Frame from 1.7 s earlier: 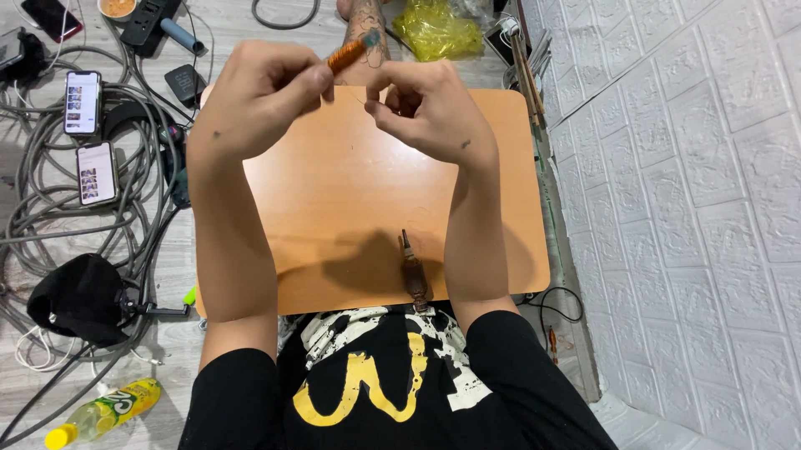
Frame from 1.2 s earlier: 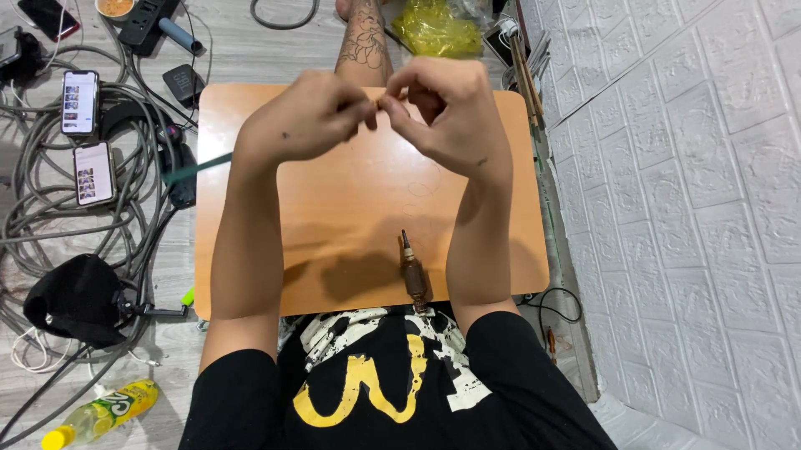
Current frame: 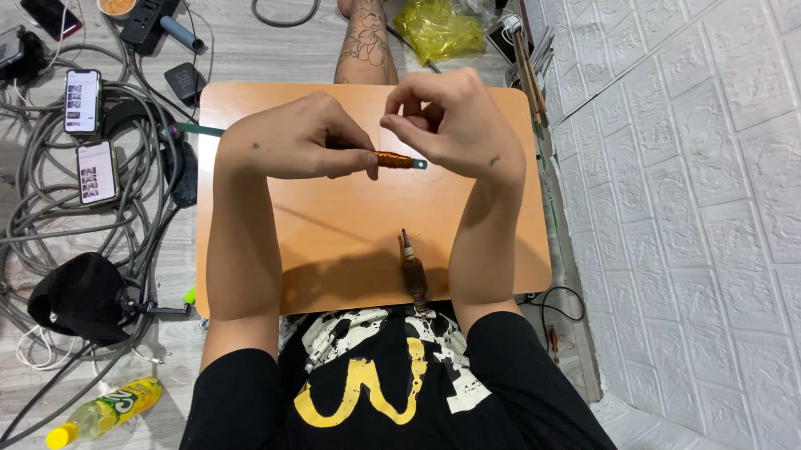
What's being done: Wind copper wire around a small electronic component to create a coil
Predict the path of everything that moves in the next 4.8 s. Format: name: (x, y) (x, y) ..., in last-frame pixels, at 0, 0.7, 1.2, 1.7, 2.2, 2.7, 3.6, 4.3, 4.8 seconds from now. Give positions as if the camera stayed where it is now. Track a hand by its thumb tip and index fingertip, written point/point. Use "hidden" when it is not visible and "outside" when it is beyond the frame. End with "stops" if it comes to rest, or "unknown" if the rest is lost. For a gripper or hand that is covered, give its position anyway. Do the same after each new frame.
green blade with copper coil: (388, 159) (390, 156) (369, 76) (371, 119) (377, 152) (350, 41) (360, 80) (371, 112) (376, 149)
thin copper wire: (380, 129) (380, 130) (380, 109) (375, 118) (366, 119) (375, 92) (375, 121) (378, 121) (369, 126)
left hand: (368, 161)/(368, 182) (371, 159)/(371, 178) (357, 88)/(356, 119) (369, 125)/(357, 148) (362, 157)/(360, 177) (336, 58)/(339, 91) (345, 90)/(339, 120) (370, 115)/(350, 146) (362, 154)/(354, 176)
right hand: (384, 117)/(394, 124) (379, 124)/(394, 128) (381, 106)/(393, 116) (371, 114)/(386, 115) (364, 109)/(376, 112) (376, 92)/(389, 95) (386, 123)/(384, 128) (381, 116)/(388, 122) (372, 121)/(379, 123)

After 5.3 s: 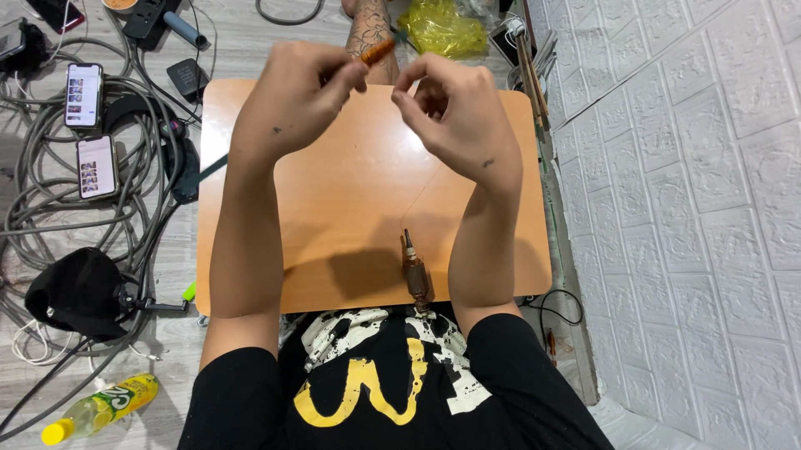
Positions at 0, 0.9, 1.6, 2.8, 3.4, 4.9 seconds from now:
green blade with copper coil: (373, 54) (380, 92) (387, 143) (377, 56) (375, 124) (367, 81)
thin copper wire: (392, 94) (383, 110) (374, 114) (374, 94) (369, 91) (368, 104)
left hand: (358, 69)/(358, 95) (364, 102)/(367, 125) (374, 149)/(365, 171) (360, 68)/(351, 107) (363, 129)/(355, 156) (347, 96)/(351, 118)
right hand: (396, 96)/(400, 101) (386, 107)/(399, 114) (374, 106)/(384, 112) (372, 91)/(381, 98) (374, 76)/(381, 86) (370, 101)/(390, 113)

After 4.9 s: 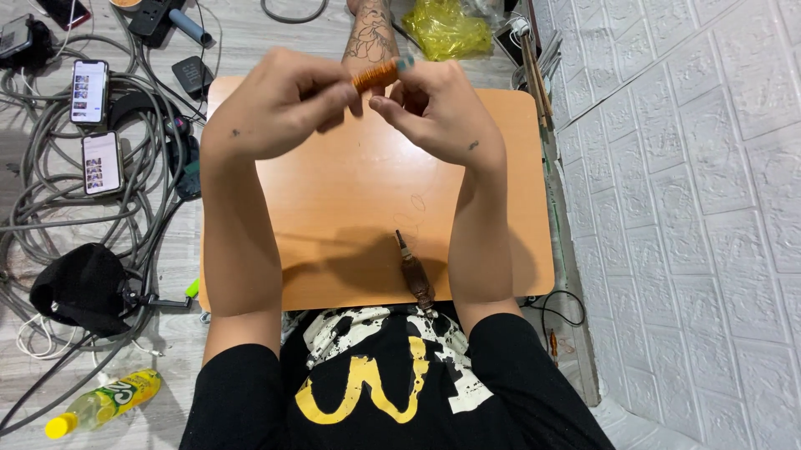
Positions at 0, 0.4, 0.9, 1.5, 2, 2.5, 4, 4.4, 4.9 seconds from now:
green blade with copper coil: (370, 77) (387, 147) (382, 85) (380, 111) (371, 52) (387, 139) (382, 99) (362, 45) (372, 93)
thin copper wire: (372, 101) (385, 128) (380, 113) (385, 106) (383, 95) (384, 93) (389, 111) (377, 94) (390, 114)
left hand: (351, 93)/(355, 115) (364, 148)/(371, 171) (369, 94)/(363, 120) (377, 116)/(362, 144) (345, 64)/(344, 96) (372, 142)/(340, 163) (354, 109)/(367, 129) (339, 66)/(341, 94) (340, 105)/(352, 126)
right hand: (374, 98)/(393, 110) (385, 124)/(397, 128) (384, 113)/(387, 114) (389, 103)/(396, 108) (391, 99)/(398, 103) (387, 82)/(396, 90) (394, 106)/(403, 112) (389, 98)/(390, 103) (395, 111)/(402, 116)

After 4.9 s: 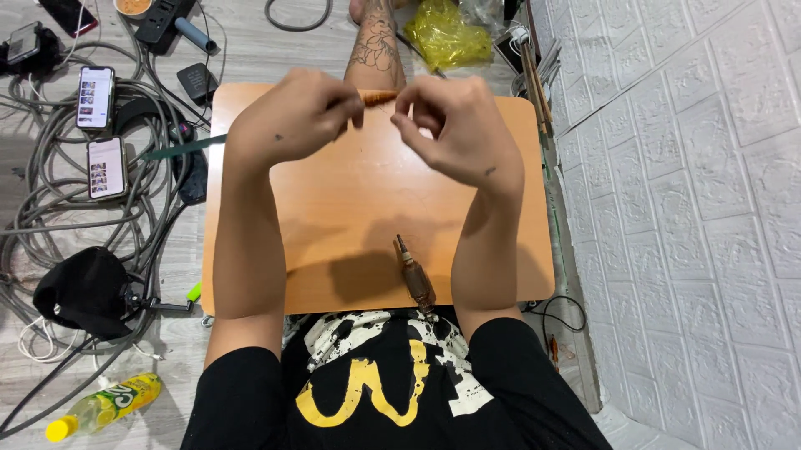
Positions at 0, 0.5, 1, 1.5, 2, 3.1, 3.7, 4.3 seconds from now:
green blade with copper coil: (374, 99) (390, 156) (380, 62) (386, 110) (383, 76) (398, 168) (397, 67) (396, 144)
thin copper wire: (392, 119) (386, 115) (391, 110) (408, 106) (390, 103) (398, 138) (410, 109) (403, 125)
left hand: (343, 111)/(354, 131) (370, 159)/(356, 180) (356, 76)/(354, 104) (351, 120)/(364, 141) (357, 91)/(360, 111) (380, 168)/(371, 188) (379, 83)/(378, 109) (375, 146)/(372, 168)
right hand: (397, 116)/(404, 121) (390, 104)/(403, 106) (398, 113)/(402, 113) (408, 102)/(416, 106) (399, 106)/(402, 109) (401, 126)/(411, 130) (421, 110)/(424, 114) (402, 115)/(415, 117)

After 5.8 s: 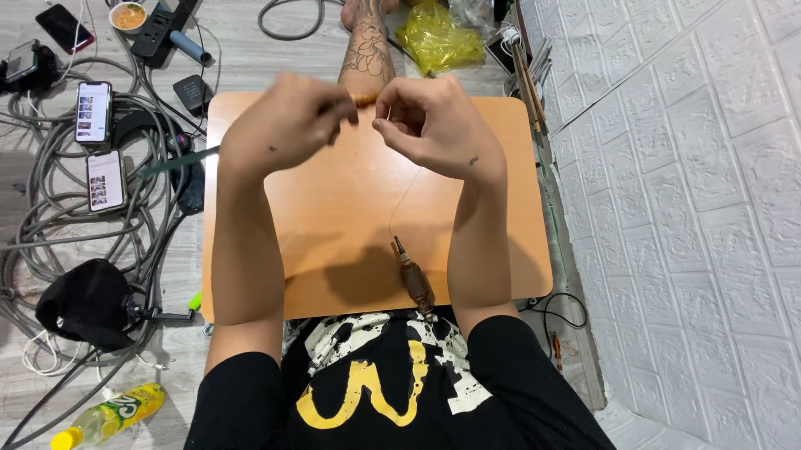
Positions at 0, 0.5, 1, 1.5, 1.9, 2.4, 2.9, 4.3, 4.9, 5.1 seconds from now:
green blade with copper coil: (362, 100) (366, 131) (369, 84) (357, 45) (392, 161) (369, 65) (364, 97) (398, 159) (376, 86) (377, 102)
thin copper wire: (374, 122) (378, 140) (384, 99) (381, 98) (385, 115) (383, 109) (382, 119) (388, 121) stops
left hand: (341, 110)/(350, 129) (353, 134)/(333, 155) (351, 98)/(353, 125) (338, 62)/(347, 91) (369, 162)/(365, 183) (346, 81)/(357, 107) (345, 106)/(346, 126) (393, 165)/(364, 177) (368, 94)/(353, 115) (371, 109)/(355, 131)
right hand: (381, 122)/(381, 126) (385, 138)/(386, 139) (383, 91)/(378, 95) (384, 101)/(388, 104) (387, 102)/(393, 109) (386, 111)/(392, 117) (389, 119)/(396, 126) (394, 111)/(396, 120) (410, 120)/(384, 123) (387, 122)/(403, 147)

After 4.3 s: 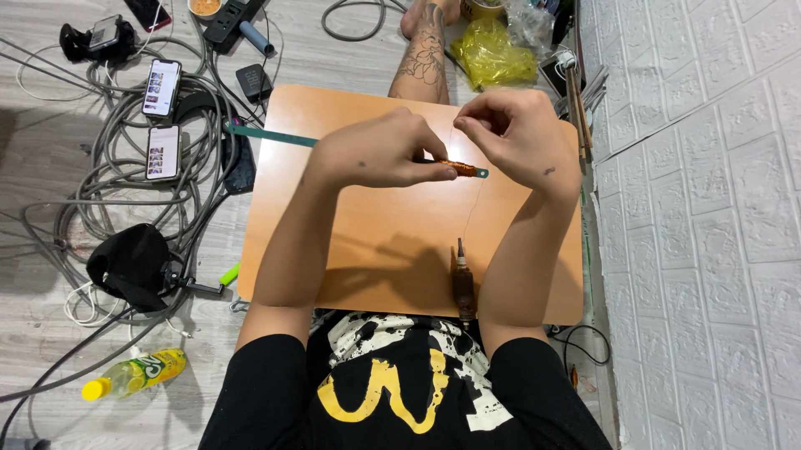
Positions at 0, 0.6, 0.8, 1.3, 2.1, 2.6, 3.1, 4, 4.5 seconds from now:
green blade with copper coil: (458, 167) (453, 95) (455, 110) (449, 171) (450, 97) (457, 162) (448, 100) (450, 126) (451, 106)
left hand: (452, 172)/(421, 180) (446, 101)/(425, 120) (449, 116)/(426, 135) (437, 167)/(441, 186) (442, 100)/(417, 124) (449, 165)/(434, 178) (432, 106)/(435, 115) (444, 129)/(430, 146) (443, 109)/(415, 127)
right hand: (460, 120)/(461, 129) (477, 131)/(451, 131) (455, 130)/(465, 156) (454, 136)/(449, 140) (457, 127)/(457, 135) (456, 123)/(461, 131) (468, 126)/(461, 124) (464, 131)/(464, 133) (458, 136)/(459, 146)

